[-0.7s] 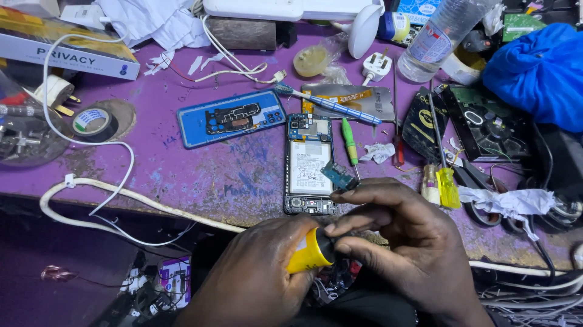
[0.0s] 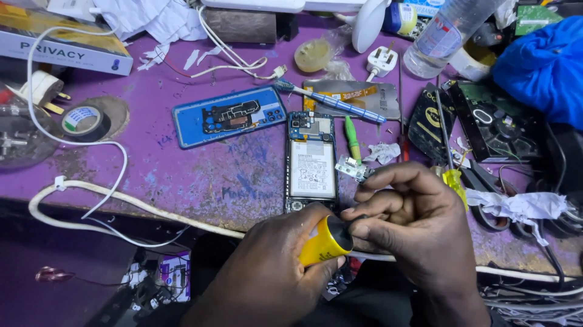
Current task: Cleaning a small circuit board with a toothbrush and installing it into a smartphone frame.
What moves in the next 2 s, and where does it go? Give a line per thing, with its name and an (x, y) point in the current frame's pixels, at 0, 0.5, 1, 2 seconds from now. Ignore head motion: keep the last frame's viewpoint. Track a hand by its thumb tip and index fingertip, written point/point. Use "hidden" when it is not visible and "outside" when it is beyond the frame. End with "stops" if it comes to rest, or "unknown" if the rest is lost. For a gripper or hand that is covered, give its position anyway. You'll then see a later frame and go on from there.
yellow bottle with black cap: (326, 241) (322, 238) (332, 238) (147, 86)
small teal circuit board: (353, 170) (343, 171) (350, 168) (369, 168)
left hand: (338, 262)/(327, 244) (332, 256)/(325, 234) (330, 264)/(330, 222) (165, 103)/(133, 69)
right hand: (356, 232)/(372, 187) (341, 232)/(362, 184) (345, 231)/(367, 187) (378, 194)/(378, 189)

